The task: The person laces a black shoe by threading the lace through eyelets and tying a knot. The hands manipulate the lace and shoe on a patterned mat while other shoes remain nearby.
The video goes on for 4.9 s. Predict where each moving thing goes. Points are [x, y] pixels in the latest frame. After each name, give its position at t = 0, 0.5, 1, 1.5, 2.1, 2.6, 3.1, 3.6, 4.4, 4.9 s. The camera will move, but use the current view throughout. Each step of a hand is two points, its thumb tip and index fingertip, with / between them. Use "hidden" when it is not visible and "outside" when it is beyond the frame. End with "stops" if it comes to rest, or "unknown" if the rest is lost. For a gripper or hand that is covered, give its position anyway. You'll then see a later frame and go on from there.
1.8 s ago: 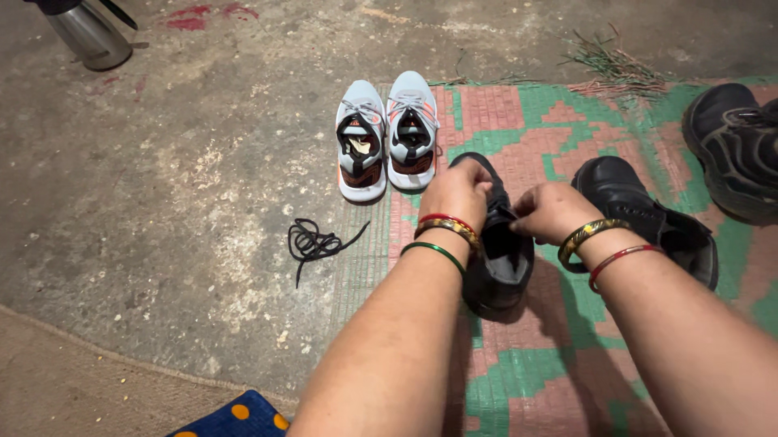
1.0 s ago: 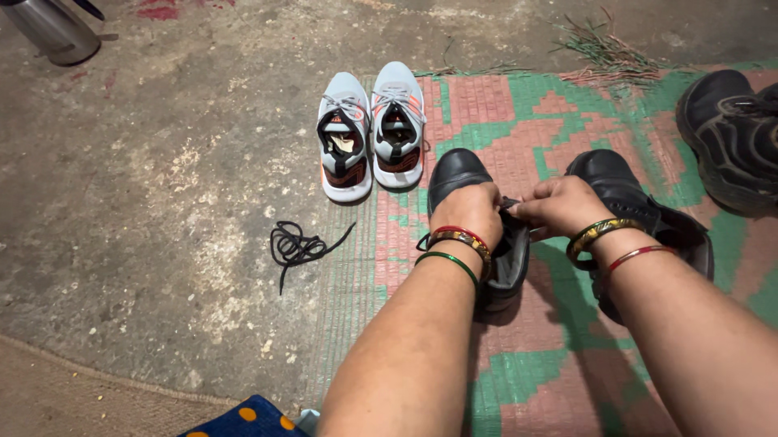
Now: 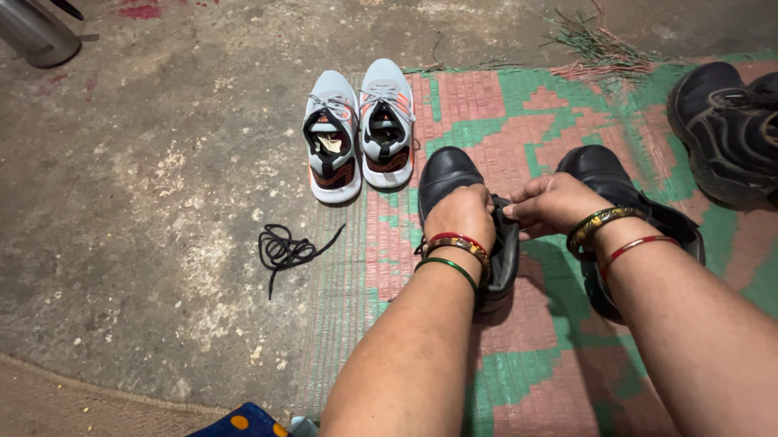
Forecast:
black shoelace: [496, 206] [496, 201] [507, 198] [503, 195] [480, 205] [477, 208] [475, 206] [474, 201] [463, 200] [469, 207]
left hand: [486, 202]/[485, 205] [490, 208]/[485, 202] [477, 209]/[485, 205] [473, 207]/[483, 200] [442, 212]/[441, 203] [429, 229]/[438, 220] [417, 210]/[420, 222] [449, 146]/[447, 156] [378, 163]/[378, 165] [383, 186]/[366, 177]
right hand: [508, 211]/[503, 211] [504, 201]/[500, 206] [614, 133]/[609, 130] [542, 177]/[534, 185] [562, 181]/[564, 167] [509, 213]/[514, 207] [531, 218]/[539, 215] [463, 215]/[455, 211] [523, 196]/[507, 175] [520, 204]/[524, 215]

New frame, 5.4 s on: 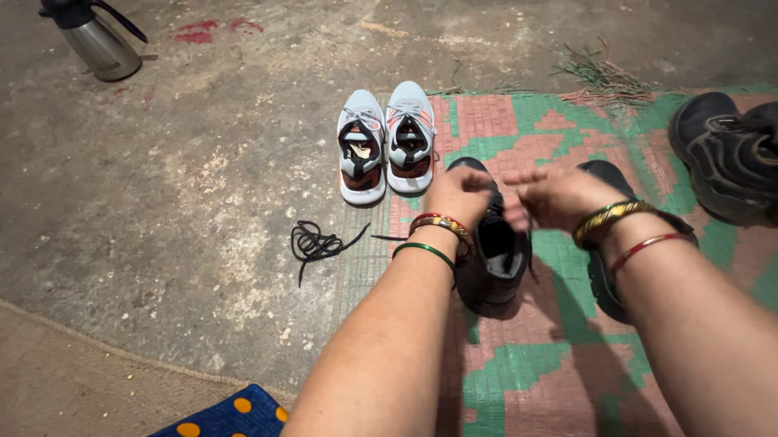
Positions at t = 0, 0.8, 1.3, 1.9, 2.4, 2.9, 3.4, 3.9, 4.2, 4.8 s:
black shoelace: [497, 209] [498, 188] [493, 195] [494, 203] [488, 209] [493, 208] [505, 204] [498, 202] [495, 207] [500, 209]
left hand: [491, 189]/[492, 179] [474, 194]/[474, 195] [496, 172]/[497, 174] [477, 184]/[463, 190] [487, 217]/[476, 213] [499, 212]/[482, 214] [508, 204]/[502, 205] [489, 199]/[492, 198] [483, 210]/[469, 207] [488, 219]/[486, 219]
right hand: [521, 195]/[508, 181] [520, 162]/[523, 144] [494, 177]/[487, 156] [510, 184]/[515, 180] [502, 211]/[499, 203] [497, 213]/[493, 204] [511, 191]/[509, 175] [501, 199]/[504, 200] [503, 197]/[518, 196] [509, 211]/[508, 206]

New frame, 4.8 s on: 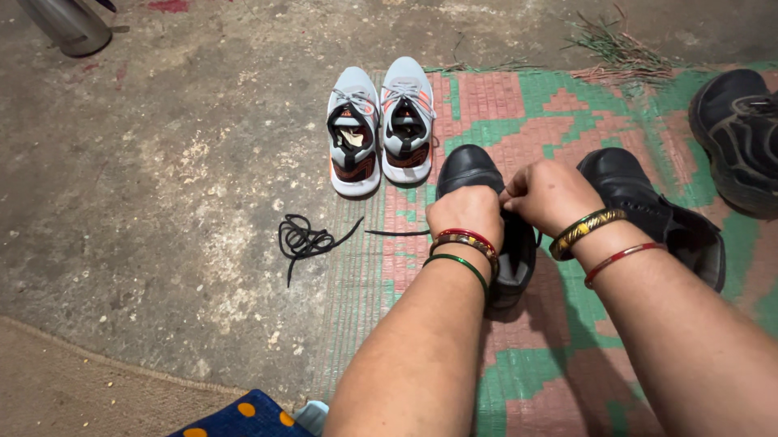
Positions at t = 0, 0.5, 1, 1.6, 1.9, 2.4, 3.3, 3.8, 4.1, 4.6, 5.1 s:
black shoelace: [501, 202] [488, 202] [484, 203] [482, 202] [481, 202] [483, 200] [464, 197] [475, 200] [466, 205] [453, 214] [466, 207]
left hand: [487, 212]/[485, 212] [479, 213]/[467, 208] [480, 208]/[471, 207] [479, 204]/[469, 206] [476, 203]/[470, 205] [478, 203]/[472, 206] [433, 190]/[430, 190] [420, 173]/[425, 168] [395, 163]/[400, 165] [422, 250]/[401, 243] [440, 222]/[432, 215]
right hand: [510, 203]/[510, 197] [500, 203]/[496, 190] [488, 209]/[492, 197] [483, 208]/[495, 200] [485, 205]/[498, 195] [490, 206]/[497, 184] [487, 213]/[490, 187] [524, 186]/[521, 162] [512, 199]/[509, 187] [508, 207]/[492, 198] [507, 202]/[497, 193]

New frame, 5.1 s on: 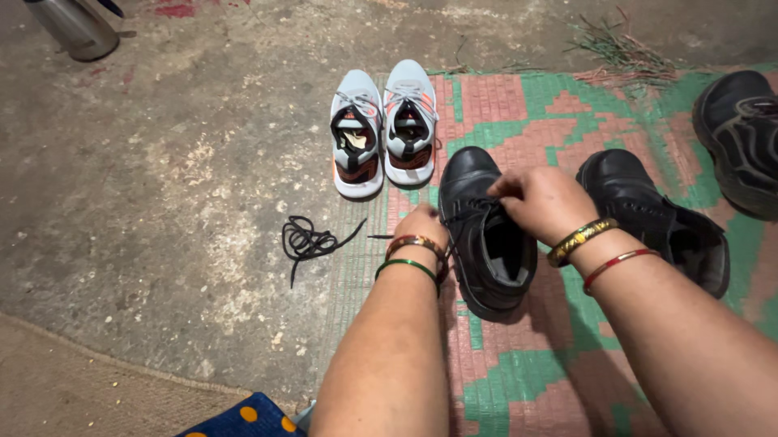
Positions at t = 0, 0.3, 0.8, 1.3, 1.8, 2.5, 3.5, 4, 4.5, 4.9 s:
black shoelace: [468, 209] [463, 204] [508, 154] [496, 165] [524, 139] [517, 127] [506, 170] [500, 206] [512, 204] [516, 202]
left hand: [442, 223]/[434, 216] [448, 197]/[446, 204] [508, 158]/[491, 140] [499, 171]/[500, 151] [507, 136]/[517, 124] [520, 119]/[517, 110] [496, 172]/[495, 169] [490, 197]/[485, 193] [499, 213]/[501, 203] [507, 212]/[509, 205]
right hand: [509, 203]/[498, 195] [500, 202]/[489, 192] [505, 174]/[487, 155] [511, 157]/[499, 147] [542, 98]/[526, 93] [533, 116]/[531, 115] [517, 166]/[510, 151] [510, 213]/[524, 206] [523, 206]/[526, 211] [524, 205]/[524, 209]

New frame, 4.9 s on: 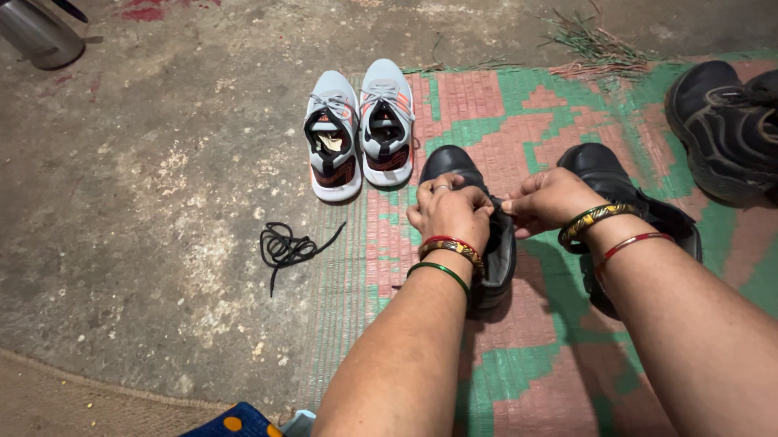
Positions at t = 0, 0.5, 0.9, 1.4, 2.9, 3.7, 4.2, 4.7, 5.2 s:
black leather shoe: [477, 231] [474, 230] [475, 229] [471, 233] [464, 246] stops
black shoelace: [498, 203] [502, 210] [514, 193] [495, 207] [469, 223] [473, 227] [493, 197] [490, 192] [490, 178]
left hand: [489, 214]/[491, 206] [490, 214]/[488, 208] [492, 215]/[488, 210] [447, 200]/[445, 187] [456, 264]/[442, 228] [463, 245]/[437, 237] [508, 157]/[507, 151] [473, 169]/[477, 170] [475, 200]/[476, 209]
right hand: [506, 205]/[507, 209] [501, 198]/[504, 210] [561, 163]/[551, 168] [542, 184]/[542, 163] [482, 258]/[503, 226] [487, 244]/[509, 238] [494, 199]/[496, 176] [484, 175]/[494, 168] [517, 111]/[503, 142]

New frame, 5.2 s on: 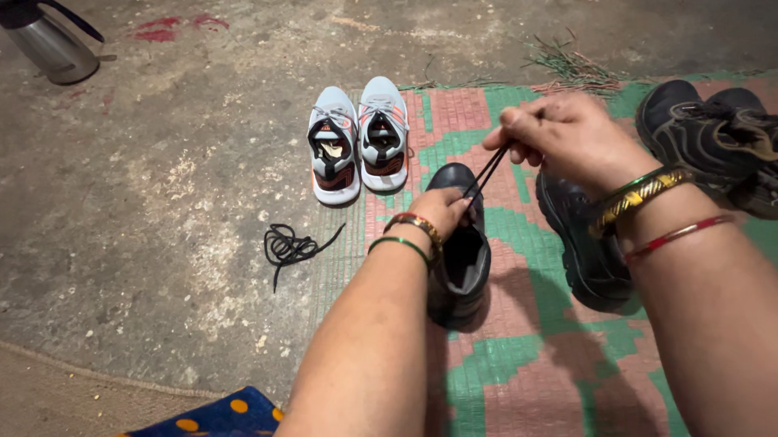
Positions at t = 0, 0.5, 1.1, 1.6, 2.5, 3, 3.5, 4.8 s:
black shoelace: [483, 178] [490, 174] [469, 207] [468, 208] [469, 212] [474, 221] [470, 224] [483, 233]
left hand: [468, 201]/[470, 209] [453, 196]/[458, 200] [469, 203]/[471, 207] [468, 205]/[471, 216] [466, 196]/[470, 208] [464, 201]/[456, 207] [444, 206]/[433, 207] [460, 221]/[464, 209]
right hand: [505, 117]/[493, 145] [572, 107]/[537, 121] [475, 209]/[470, 206] [474, 212]/[475, 203] [483, 217]/[482, 209] [494, 224]/[511, 228] [506, 236]/[515, 239] [475, 216]/[480, 218]

